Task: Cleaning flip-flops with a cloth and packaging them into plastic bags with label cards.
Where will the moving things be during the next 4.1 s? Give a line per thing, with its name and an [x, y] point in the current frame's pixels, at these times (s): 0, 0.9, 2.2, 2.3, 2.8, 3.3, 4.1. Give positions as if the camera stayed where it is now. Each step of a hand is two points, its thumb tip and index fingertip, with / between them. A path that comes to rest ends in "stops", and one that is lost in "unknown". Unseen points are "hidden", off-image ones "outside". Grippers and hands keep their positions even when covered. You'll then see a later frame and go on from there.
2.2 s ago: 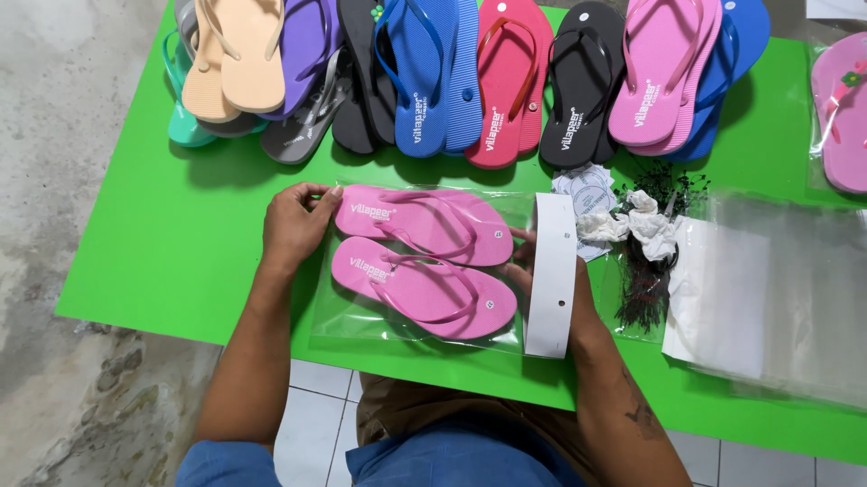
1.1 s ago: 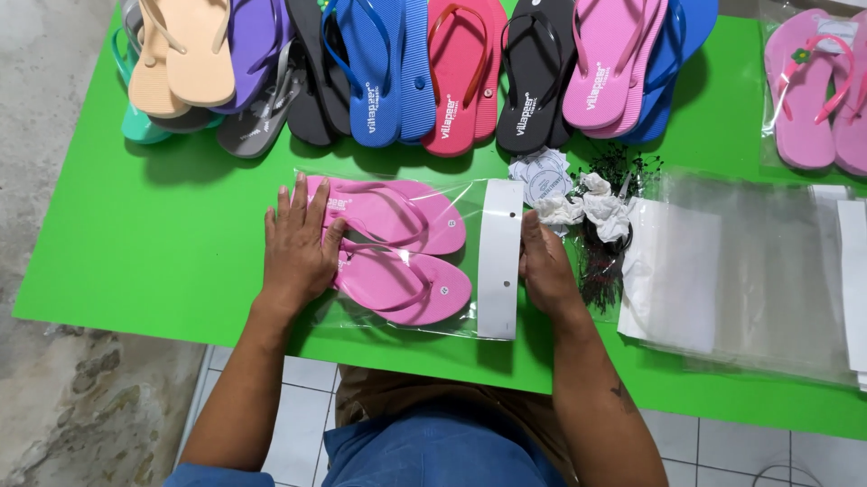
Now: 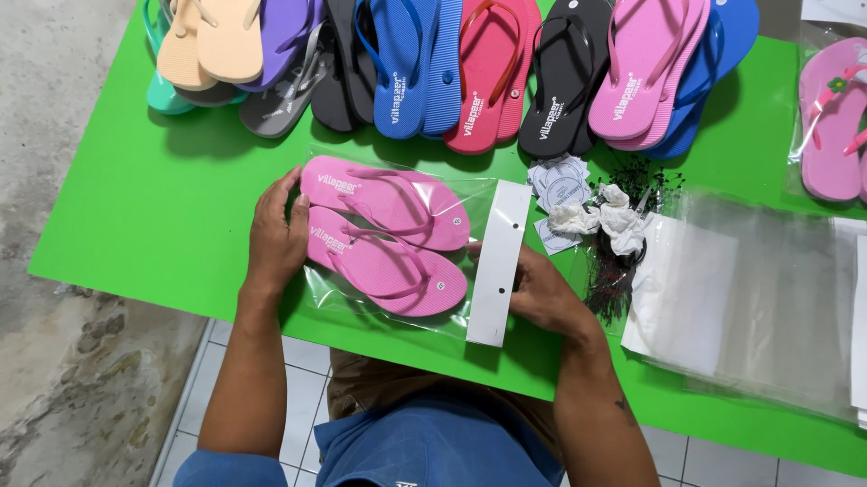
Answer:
small white label card: [564, 189] [564, 189] [564, 189] [564, 189] hidden hidden [592, 163]
left hand: [302, 199]/[299, 170] [390, 180]/[376, 143] [547, 204]/[541, 180] [545, 204]/[541, 179] [552, 193]/[568, 166] [575, 171]/[570, 175] [573, 163]/[570, 163]
right hand: [480, 293]/[471, 249] [528, 274]/[523, 258] [538, 283]/[538, 271] [537, 282]/[538, 272] [535, 281]/[537, 275] [535, 280]/[537, 275] [547, 275]/[543, 269]

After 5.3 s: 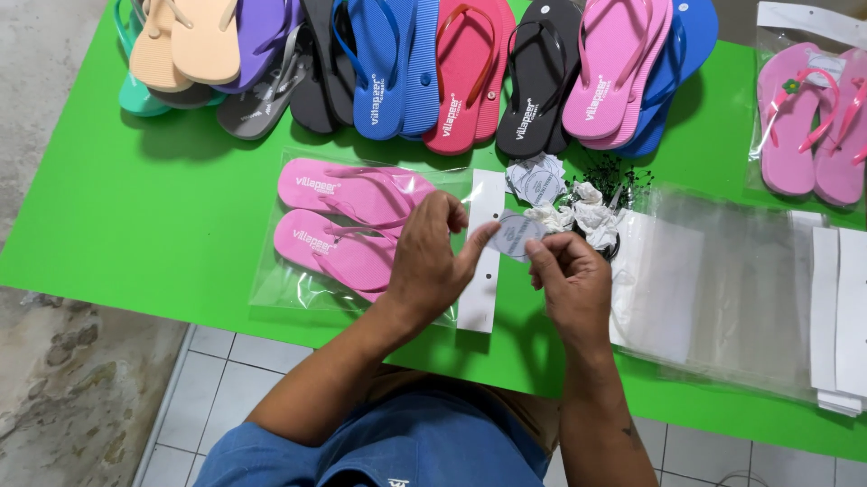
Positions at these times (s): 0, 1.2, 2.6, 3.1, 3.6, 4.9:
pink flip-flops in clear plastic bag: [375, 237] [379, 237] [378, 260] [390, 267] [396, 278] [459, 259]
small white label card: [516, 235] [429, 246] [423, 244] [436, 254] [442, 271] [470, 208]
left hand: [495, 225]/[461, 226] [483, 301]/[489, 305] [330, 194]/[318, 184] [415, 184]/[415, 175] [463, 202]/[455, 203] [422, 153]/[425, 167]
right hand: [532, 242]/[534, 250] [435, 251]/[444, 259] [479, 245]/[491, 247] [494, 260]/[498, 256] [487, 226]/[489, 231] [541, 174]/[545, 186]

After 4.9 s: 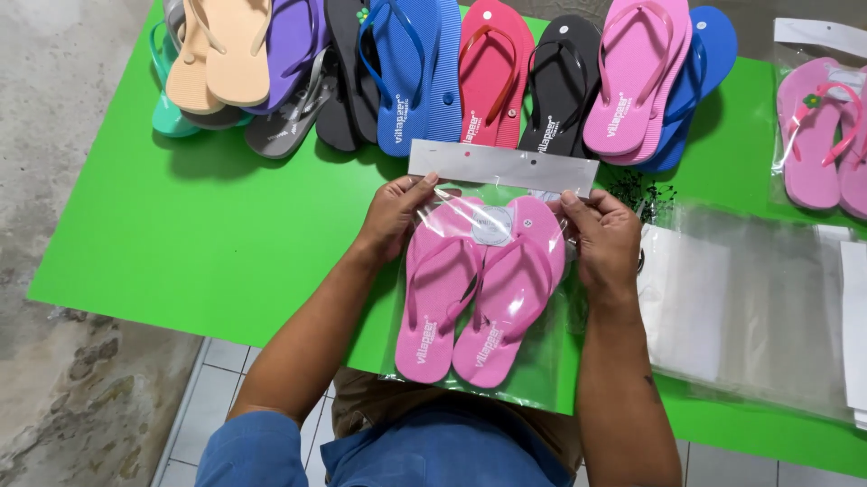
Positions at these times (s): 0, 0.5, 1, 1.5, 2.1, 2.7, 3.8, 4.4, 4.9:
pink flip-flops in clear plastic bag: [480, 276] [479, 280] [483, 280] [480, 279] [472, 262] [443, 237] [448, 254] [443, 245] [444, 241]
small white label card: [492, 226] [490, 236] [490, 235] [487, 236] [472, 216] [437, 186] [446, 205] [441, 197] [441, 193]
left hand: [445, 173]/[447, 186] [441, 175]/[444, 196] [442, 176]/[441, 201] [440, 177]/[436, 201] [416, 160]/[420, 190] [368, 151]/[377, 180] [383, 160]/[390, 175] [374, 154]/[379, 175] [372, 153]/[382, 172]
right hand: [562, 193]/[566, 204] [556, 195]/[558, 201] [557, 198]/[561, 207] [560, 200]/[557, 211] [551, 201]/[537, 208] [539, 273]/[523, 273] [544, 220]/[539, 222] [523, 232]/[520, 238] [540, 236]/[531, 251]

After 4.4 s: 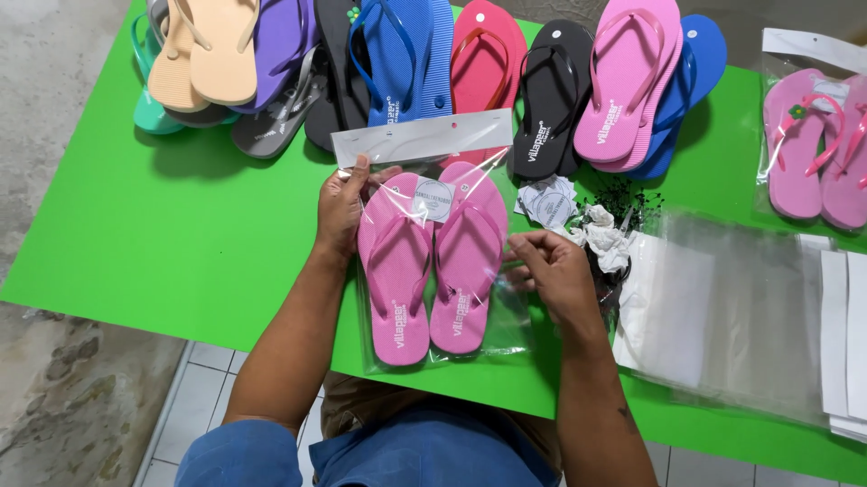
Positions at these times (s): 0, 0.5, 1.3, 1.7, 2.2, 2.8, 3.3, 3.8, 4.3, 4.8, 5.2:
pink flip-flops in clear plastic bag: [433, 249] [435, 245] [414, 217] [419, 209] [419, 208] [424, 214] [432, 217] [776, 143] outside outside outside
small white label card: [432, 200] [432, 196] [406, 169] [401, 161] [402, 164] [417, 171] [425, 175] [799, 70] outside outside outside
left hand: [365, 155]/[370, 177] [362, 154]/[372, 174] [324, 145]/[337, 163] [313, 149]/[332, 163] [311, 146]/[323, 165] [324, 147]/[353, 153] [329, 147]/[341, 160] [446, 211]/[457, 232] [460, 214]/[459, 233] [464, 217]/[452, 234] [465, 218]/[452, 234]
right hand: [514, 237]/[511, 242] [530, 241]/[522, 255] [514, 289]/[510, 262] [447, 315]/[454, 297] [471, 297]/[460, 303] [451, 315]/[453, 306] [448, 325]/[455, 313] [717, 254]/[750, 219] outside [860, 193]/[861, 194] [865, 165]/outside

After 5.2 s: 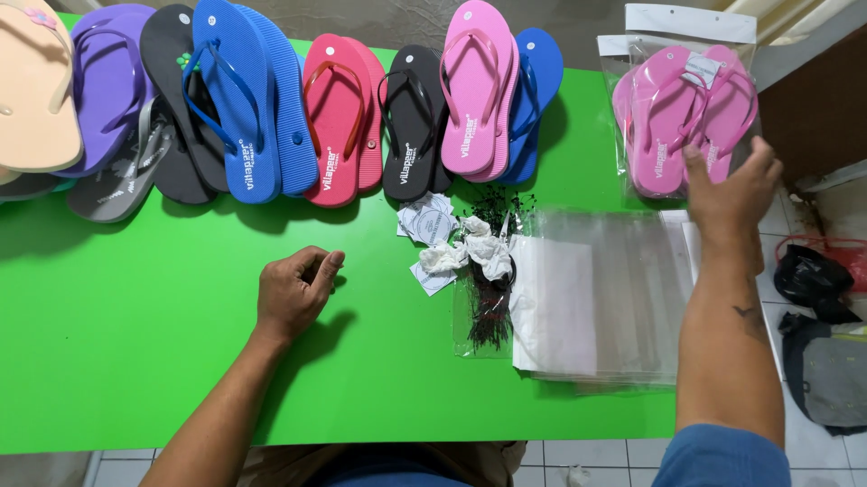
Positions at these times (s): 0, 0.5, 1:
pink flip-flops in clear plastic bag: [692, 108] [687, 110] [649, 144]
small white label card: [700, 69] [698, 73] [654, 104]
left hand: [339, 255]/[332, 273] [339, 258]/[332, 276] [368, 261]/[353, 267]
right hand: [691, 149]/[756, 141] [640, 158]/[701, 152] [437, 212]/[464, 180]

